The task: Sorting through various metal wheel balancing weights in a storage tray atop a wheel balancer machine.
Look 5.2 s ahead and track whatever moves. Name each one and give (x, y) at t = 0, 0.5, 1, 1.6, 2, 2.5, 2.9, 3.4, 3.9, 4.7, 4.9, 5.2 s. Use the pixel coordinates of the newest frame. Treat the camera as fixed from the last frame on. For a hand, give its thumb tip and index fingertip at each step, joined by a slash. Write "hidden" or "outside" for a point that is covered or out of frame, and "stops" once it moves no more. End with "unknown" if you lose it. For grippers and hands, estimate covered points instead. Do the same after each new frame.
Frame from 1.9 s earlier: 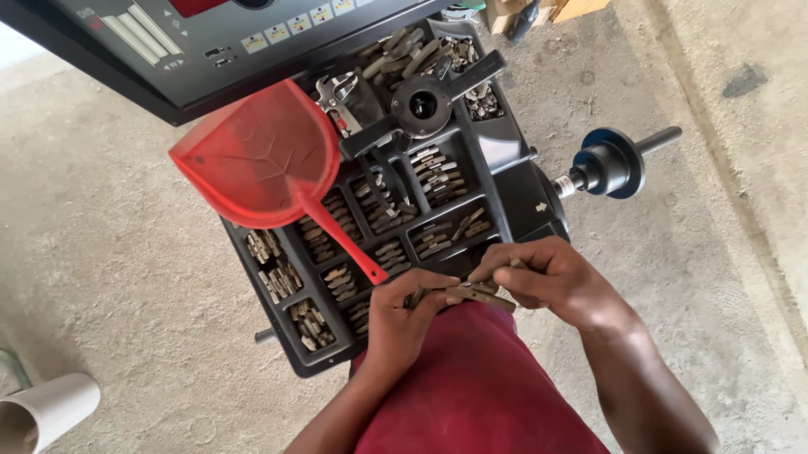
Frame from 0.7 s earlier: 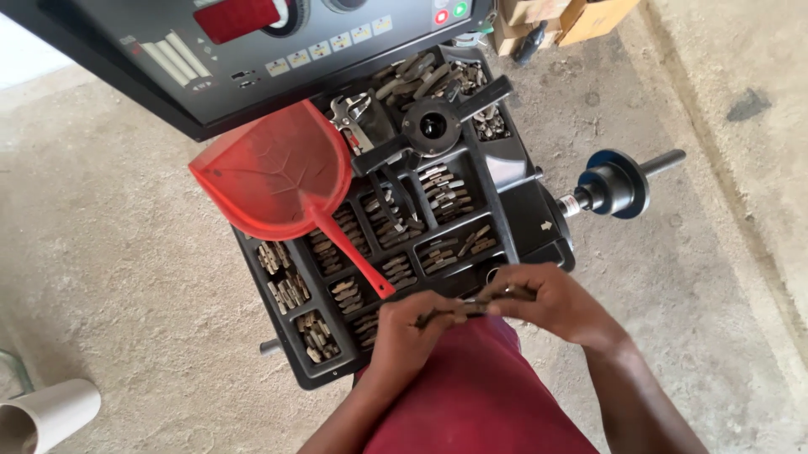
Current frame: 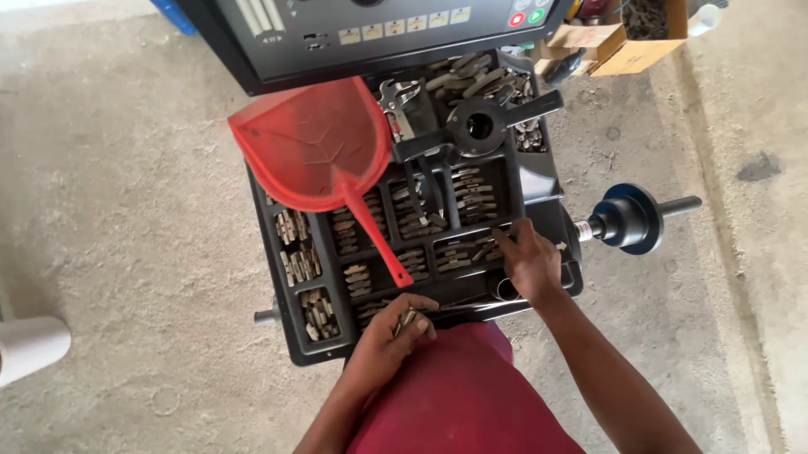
silver clip-on wheel weight: (407, 320) (400, 314) (399, 314) (397, 314) (400, 312) (425, 310) (436, 298) (444, 313) (438, 322) (390, 312) (394, 321) (413, 314)
silver clip-on wheel weight: hidden hidden hidden hidden hidden (415, 307) (419, 296) (432, 300) (433, 304) (379, 313) (380, 312) (389, 310)
left hand: (425, 322)/(435, 308) (415, 315)/(427, 304) (414, 314)/(426, 304) (411, 312)/(423, 304) (413, 311)/(424, 303) (417, 301)/(434, 268) (422, 293)/(433, 255) (436, 299)/(463, 245) (437, 307)/(459, 249) (394, 322)/(401, 291) (396, 313)/(404, 296) (408, 309)/(411, 303)
right hand: (515, 251)/(497, 232) (511, 248)/(495, 231) (503, 249)/(488, 230) (455, 254)/(447, 244) (456, 254)/(444, 243) (462, 300)/(474, 298) (439, 341)/(448, 314) (470, 317)/(474, 307) (465, 309)/(459, 289) (473, 257)/(471, 254) (475, 259)/(468, 260) (444, 317)/(441, 316)

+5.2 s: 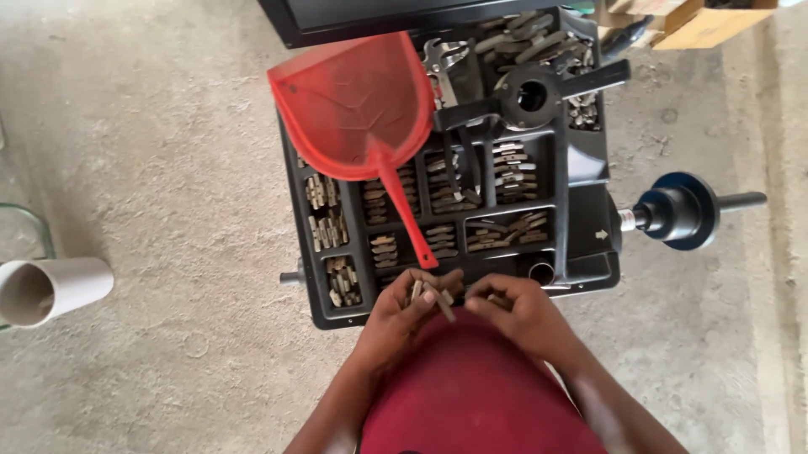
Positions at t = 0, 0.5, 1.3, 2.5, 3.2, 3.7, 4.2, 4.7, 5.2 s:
silver clip-on wheel weight: (441, 301) (470, 291) (490, 238) (480, 243) stops
silver clip-on wheel weight: (415, 293) (421, 292) (424, 295) (510, 292) (514, 293) (498, 293) (489, 235) (479, 231) (479, 232)
long tarnished wheel weight: (499, 300) (523, 299) hidden (582, 284) (581, 287) (551, 296) (529, 242) (529, 249) (529, 257)
left hand: (434, 293)/(438, 287) (448, 294)/(450, 284) (422, 295)/(426, 276) (479, 294)/(493, 247) (484, 294)/(493, 246) (459, 313)/(463, 280) (419, 295)/(431, 273) (409, 293)/(422, 272) (408, 291)/(421, 269)
right hand: (471, 305)/(468, 303) (494, 304)/(481, 289) (495, 242)/(500, 239) (552, 282)/(538, 279) (552, 285)/(541, 286) (525, 295)/(521, 298) (509, 236)/(505, 234) (494, 226)/(497, 228) (529, 252)/(517, 225)

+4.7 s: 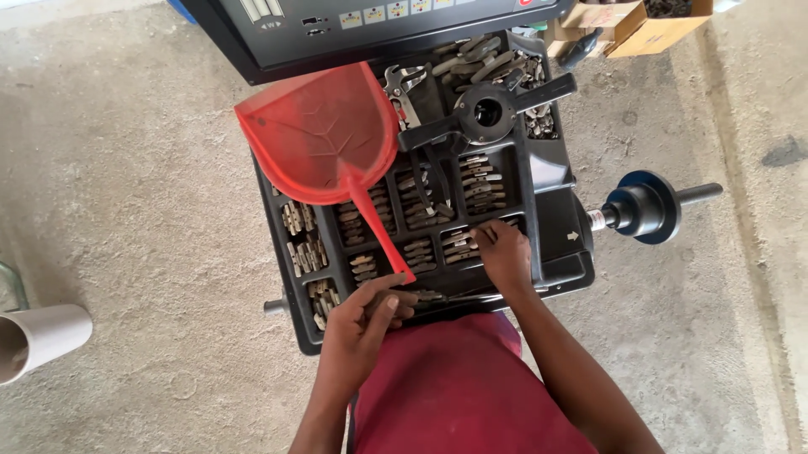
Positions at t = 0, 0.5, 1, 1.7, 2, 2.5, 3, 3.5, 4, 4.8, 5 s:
long tarnished wheel weight: (509, 251) (509, 258) (510, 257) (511, 286) (511, 289) (505, 262) (501, 236) stops
black-stained wheel weight: hidden hidden hidden hidden hidden hidden hidden (407, 293) (409, 297) (511, 312) (540, 325)
left hand: (392, 300)/(404, 278) (391, 297)/(403, 275) (401, 297)/(412, 275) (483, 288)/(486, 259) (478, 278)/(485, 265) (463, 310)/(468, 285) (319, 311)/(333, 297) (354, 306)/(354, 297) (344, 299)/(348, 289) (479, 310)/(488, 285) (494, 315)/(505, 292)
right hand: (473, 231)/(476, 233) (508, 253)/(496, 228) (522, 256)/(507, 243) (522, 282)/(516, 276) (530, 288)/(518, 275) (519, 263)/(514, 258) (517, 239)/(502, 232) (490, 268)/(494, 272) (424, 305)/(427, 290) (527, 295)/(510, 301) (549, 302)/(528, 312)

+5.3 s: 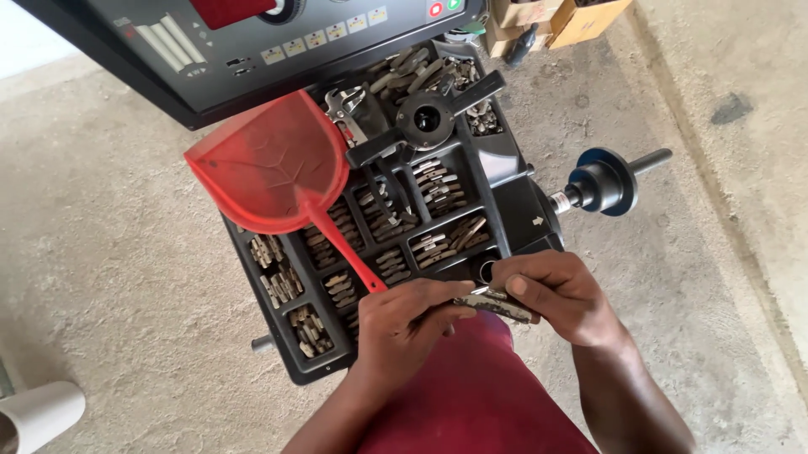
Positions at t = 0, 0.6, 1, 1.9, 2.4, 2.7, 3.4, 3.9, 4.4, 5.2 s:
black-stained wheel weight: (495, 304) (491, 316) (471, 308) (427, 233) (429, 233) (425, 238) (428, 240) (428, 240) (428, 240) hidden
pale wheel weight with two holes: hidden hidden hidden hidden hidden hidden hidden (315, 326) (314, 315) (359, 309)
long grey wheel weight: hidden hidden hidden hidden hidden hidden hidden hidden (396, 297) (489, 256)
left hand: (462, 307)/(468, 285) (466, 320)/(465, 300) (459, 324)/(456, 304) (350, 316)/(349, 295) (329, 317)/(327, 297) (330, 324)/(327, 310) (384, 312)/(385, 304) (312, 338)/(310, 327) (304, 327)/(303, 316) (339, 322)/(338, 310)
right hand: (516, 282)/(500, 305) (534, 287)/(496, 308) (507, 309)/(487, 316) (434, 239)/(434, 231) (448, 246)/(434, 243) (442, 249)/(436, 246) (419, 296)/(420, 289) (400, 308)/(408, 300) (424, 297)/(417, 288) (505, 265)/(487, 239)

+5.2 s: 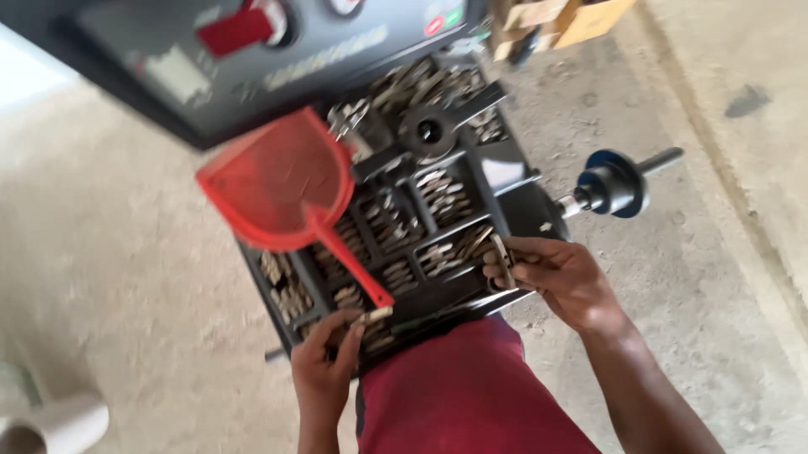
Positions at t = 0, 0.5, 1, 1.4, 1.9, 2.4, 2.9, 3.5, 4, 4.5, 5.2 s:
pale wheel weight with two holes: (375, 315) (363, 319) (355, 322) (374, 309) (380, 311) (392, 309) (448, 297) (500, 297) (543, 298) (550, 306) (524, 235)
long grey wheel weight: (504, 260) (636, 301) (603, 307) (510, 250) (472, 262) (451, 262) hidden hidden hidden hidden hidden
right hand: (520, 269)/(500, 242) (654, 291)/(658, 276) (618, 300)/(609, 284) (512, 258)/(509, 245) (478, 258)/(477, 252) (458, 267)/(442, 259) (462, 304)/(451, 285) (538, 302)/(530, 288) (588, 314)/(579, 289) (593, 321)/(584, 299) (553, 241)/(543, 227)

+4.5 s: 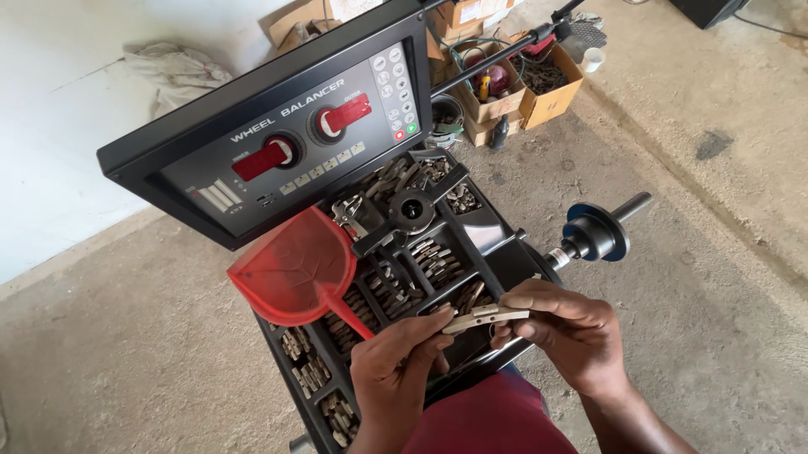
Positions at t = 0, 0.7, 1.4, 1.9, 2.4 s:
red plastic dustpan: (300, 271) (300, 271) (300, 271) (262, 292) (157, 452)
pale wheel weight with two holes: (486, 318) (488, 278) (469, 284) (463, 290) hidden
left hand: (445, 334)/(445, 309) (385, 336)/(381, 308) (362, 357)/(355, 341) (361, 357)/(362, 342) outside/(299, 446)
right hand: (524, 326)/(508, 307) (512, 279)/(501, 268) (476, 276)/(469, 270) (478, 285)/(470, 277) (390, 309)/(388, 285)

